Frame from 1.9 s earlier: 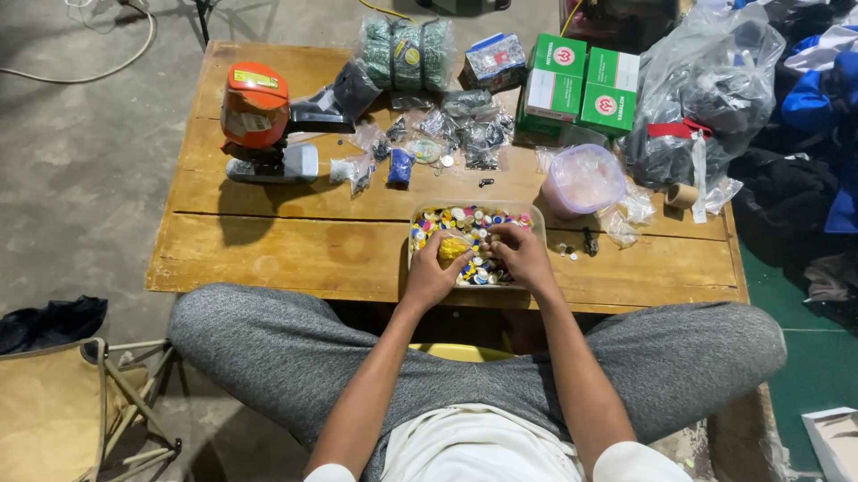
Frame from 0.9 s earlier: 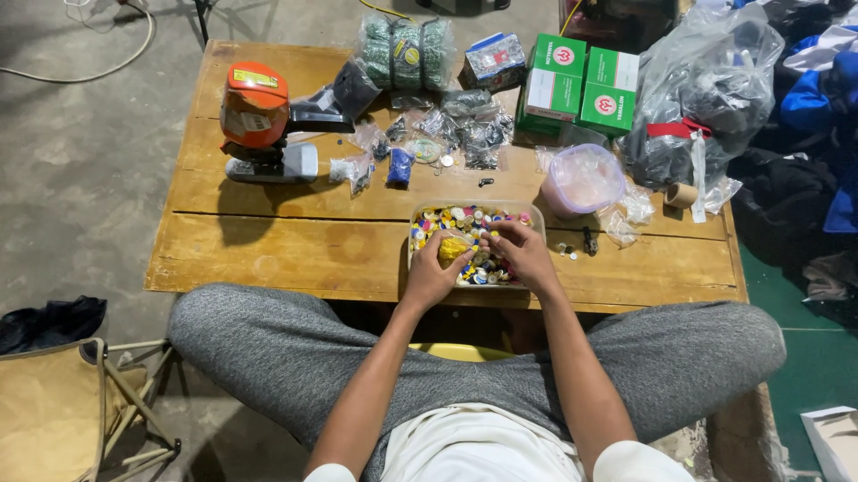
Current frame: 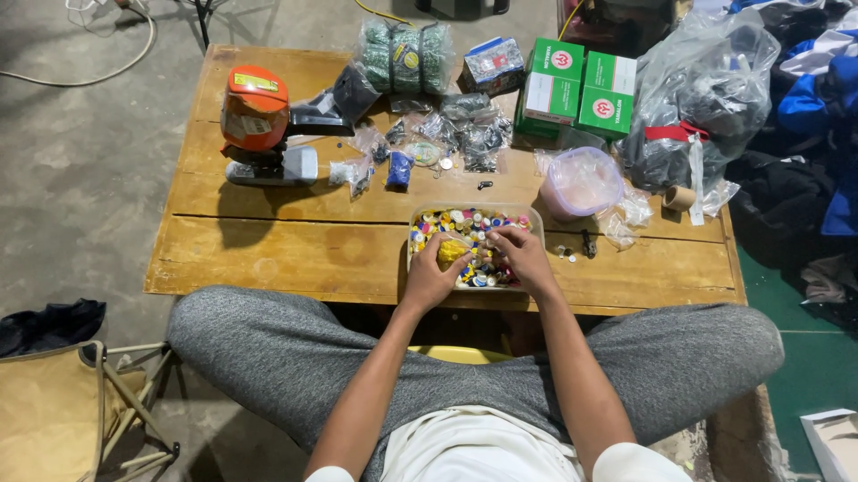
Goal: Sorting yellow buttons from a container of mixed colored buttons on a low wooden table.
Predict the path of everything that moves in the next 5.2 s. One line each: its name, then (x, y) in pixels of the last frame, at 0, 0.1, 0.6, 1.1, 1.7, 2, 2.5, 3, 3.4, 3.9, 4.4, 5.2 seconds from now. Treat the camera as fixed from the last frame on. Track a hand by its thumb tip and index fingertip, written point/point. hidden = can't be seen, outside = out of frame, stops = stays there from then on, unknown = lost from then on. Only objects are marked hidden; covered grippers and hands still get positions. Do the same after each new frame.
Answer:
left hand: (472, 254)/(460, 239) (473, 256)/(461, 241) (477, 255)/(464, 241) (480, 257)/(465, 249) (479, 269)/(471, 253) (482, 267)/(474, 250) (485, 269)/(473, 253) (484, 255)/(473, 249) (474, 251)/(467, 243) (460, 242)/(458, 236) (465, 243)/(461, 241) (472, 264)/(474, 245)
right hand: (487, 236)/(485, 229) (486, 234)/(485, 225) (485, 245)/(486, 231) (484, 237)/(486, 223) (473, 243)/(471, 233) (476, 247)/(471, 233) (475, 250)/(472, 235) (505, 242)/(495, 227) (504, 250)/(497, 229) (492, 252)/(482, 241) (475, 256)/(475, 250) (476, 243)/(471, 241)

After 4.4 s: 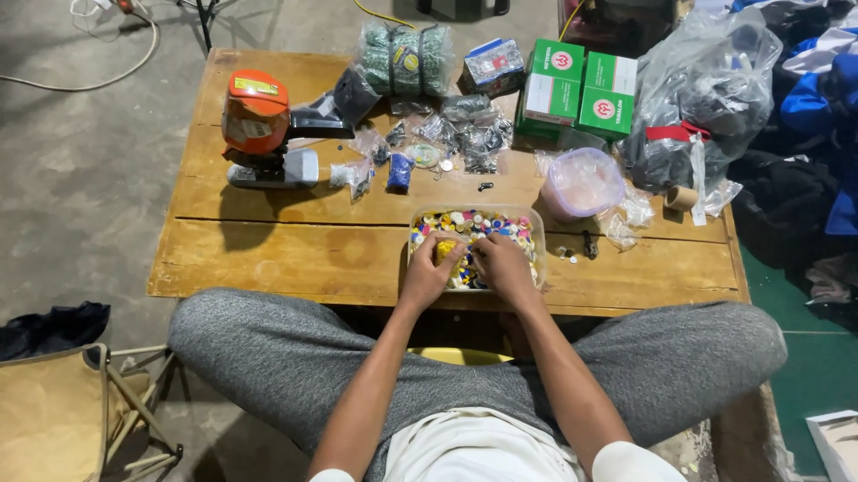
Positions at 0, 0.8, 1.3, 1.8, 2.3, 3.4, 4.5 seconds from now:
small clear bag of yellow buttons: (448, 248) (458, 257) (463, 257) (460, 253) (461, 253) (446, 240) (452, 244)
left hand: (463, 245)/(460, 242) (471, 265)/(472, 246) (466, 275)/(471, 250) (467, 270)/(471, 250) (473, 269)/(469, 256) (459, 246)/(451, 243) (469, 248)/(455, 239)

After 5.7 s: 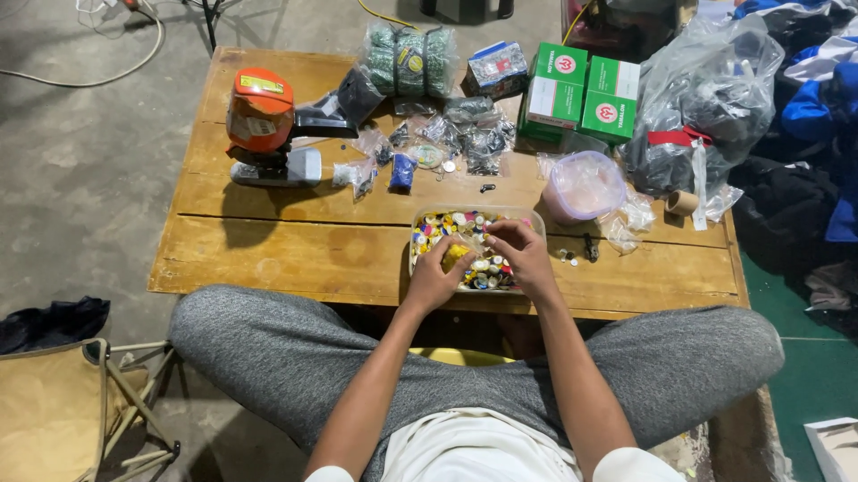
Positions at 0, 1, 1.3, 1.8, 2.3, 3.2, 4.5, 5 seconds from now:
left hand: (478, 254)/(468, 249) (462, 253)/(452, 234) (466, 254)/(452, 239) (464, 252)/(453, 242) (469, 253)/(459, 246) (466, 253)/(462, 244) (469, 251)/(464, 248) (465, 248)/(462, 251)
right hand: (486, 240)/(489, 226) (471, 280)/(462, 268) (469, 281)/(467, 271) (481, 271)/(476, 264) (479, 254)/(477, 240) (497, 236)/(493, 226) (501, 237)/(498, 225) (505, 235)/(500, 223)

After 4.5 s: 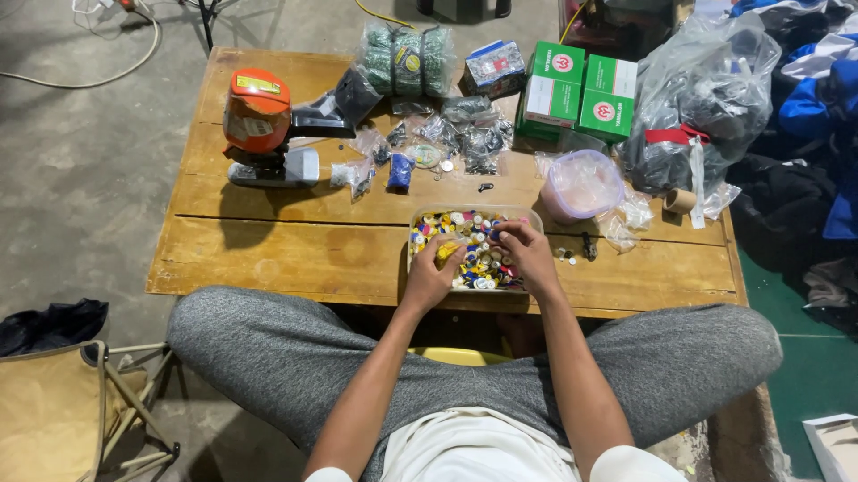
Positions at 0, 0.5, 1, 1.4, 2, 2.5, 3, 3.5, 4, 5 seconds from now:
small clear bag of yellow buttons: (448, 250) (444, 252) (445, 252) (447, 251) (459, 254) (459, 257) (463, 258) (466, 258) stops
left hand: (468, 249)/(462, 247) (464, 247)/(461, 250) (464, 247)/(459, 247) (465, 249)/(458, 247) (478, 263)/(469, 253) (475, 269)/(470, 247) (474, 268)/(475, 249) (475, 275)/(477, 247) (471, 273)/(476, 253) (480, 282)/(475, 266)
right hand: (500, 235)/(497, 224) (504, 233)/(499, 222) (494, 245)/(484, 235) (472, 251)/(475, 247) (488, 237)/(487, 227) (472, 252)/(470, 241) (475, 256)/(471, 249) (478, 254)/(475, 247) (479, 255)/(477, 246) (485, 258)/(480, 247)

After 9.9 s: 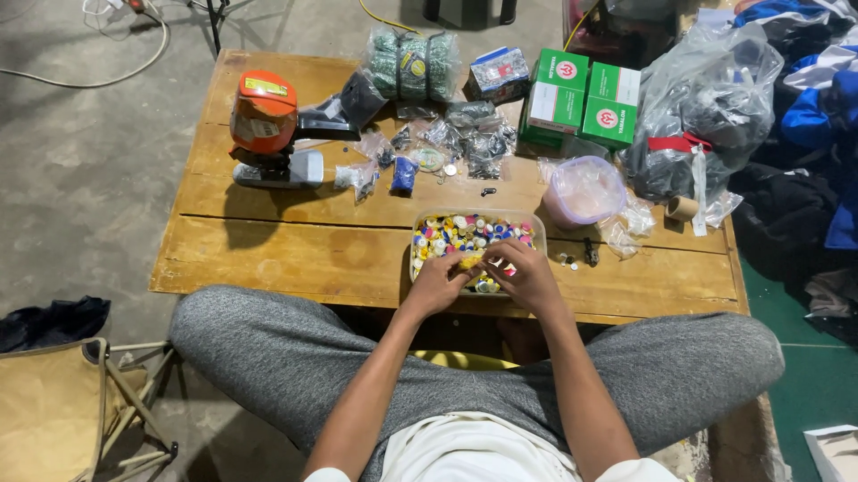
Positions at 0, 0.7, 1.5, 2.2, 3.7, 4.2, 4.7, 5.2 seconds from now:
small clear bag of yellow buttons: (469, 262) (471, 263) (456, 250) (453, 252) (459, 250) stops
left hand: (477, 276)/(480, 261) (480, 276)/(480, 261) (474, 256)/(467, 248) (475, 267)/(452, 242) (477, 265)/(460, 244) (479, 267)/(464, 247) (476, 263)/(465, 249) (479, 258)/(465, 249)
right hand: (484, 265)/(483, 257) (484, 266)/(480, 256) (493, 246)/(488, 237) (467, 277)/(470, 271) (490, 251)/(486, 237) (491, 249)/(490, 245) (491, 260)/(483, 246) (491, 258)/(483, 245)

